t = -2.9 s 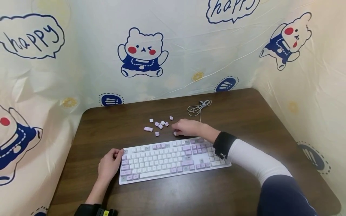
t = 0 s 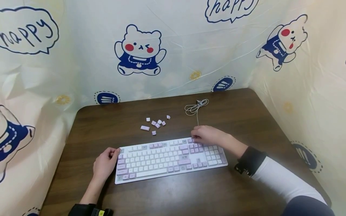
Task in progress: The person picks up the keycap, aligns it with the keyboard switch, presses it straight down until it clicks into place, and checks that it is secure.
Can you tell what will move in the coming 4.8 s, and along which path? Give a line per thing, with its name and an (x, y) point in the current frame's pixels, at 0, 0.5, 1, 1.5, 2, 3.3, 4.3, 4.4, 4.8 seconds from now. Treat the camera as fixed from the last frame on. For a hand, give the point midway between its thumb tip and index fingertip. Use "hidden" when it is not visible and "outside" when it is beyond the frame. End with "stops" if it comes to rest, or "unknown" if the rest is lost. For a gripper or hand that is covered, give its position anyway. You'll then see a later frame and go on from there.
small purple keycap: (168, 117) (168, 117) (168, 117) (168, 117) (166, 117) (182, 127) (197, 156) (198, 158) (199, 159)
right hand: (189, 142) (185, 136) (169, 120) (163, 117) (162, 119) (177, 129) (193, 158) stops

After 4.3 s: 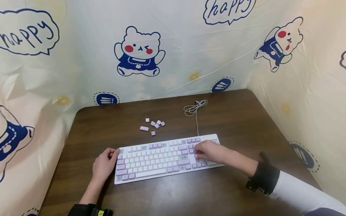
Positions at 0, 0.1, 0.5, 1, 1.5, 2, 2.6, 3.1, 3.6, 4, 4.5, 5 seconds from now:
right hand: (192, 158) (192, 159) (193, 160) (192, 161) (193, 160) (194, 160) (194, 160) (191, 155) (177, 142) (165, 126) (155, 121) (152, 122)

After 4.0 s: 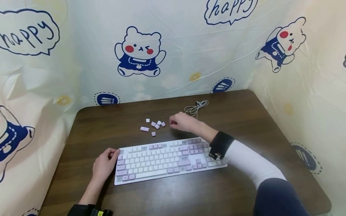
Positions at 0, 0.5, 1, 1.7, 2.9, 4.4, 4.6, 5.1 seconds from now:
small white keycap: (159, 122) (159, 122) (157, 122) (162, 124) (183, 141) stops
right hand: (166, 127) (155, 122) (152, 123) (156, 123) (178, 142) stops

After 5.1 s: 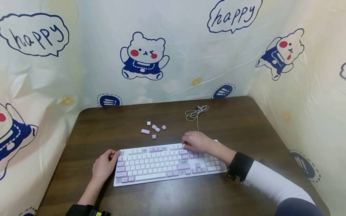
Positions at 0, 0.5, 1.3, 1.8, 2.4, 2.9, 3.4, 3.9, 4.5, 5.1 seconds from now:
wide purple keycap: (145, 131) (145, 131) (145, 131) (145, 131) (146, 134) (146, 136) (149, 136) (150, 135) (167, 137) (182, 149)
right hand: (178, 147) (178, 147) (166, 133) (144, 126) (140, 132) (138, 135) (144, 136) (144, 135) (162, 138) (176, 150)

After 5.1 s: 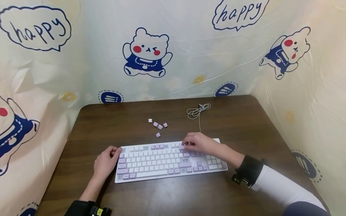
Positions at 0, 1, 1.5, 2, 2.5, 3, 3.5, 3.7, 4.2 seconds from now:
wide purple keycap: (184, 147) (185, 155) (184, 156) stops
right hand: (178, 149) (180, 159) (181, 160) (179, 160) (179, 160) (179, 161) (178, 163) (178, 163) (176, 158)

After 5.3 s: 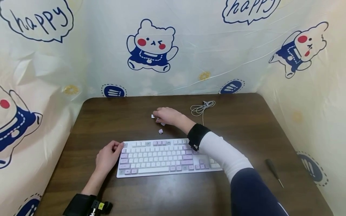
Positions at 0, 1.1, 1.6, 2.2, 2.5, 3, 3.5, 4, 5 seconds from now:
small purple keycap: (157, 120) (157, 119) (166, 128) (181, 150) (185, 162) (185, 166) stops
right hand: (151, 120) (151, 119) (160, 128) (175, 152) (180, 163) (180, 167) stops

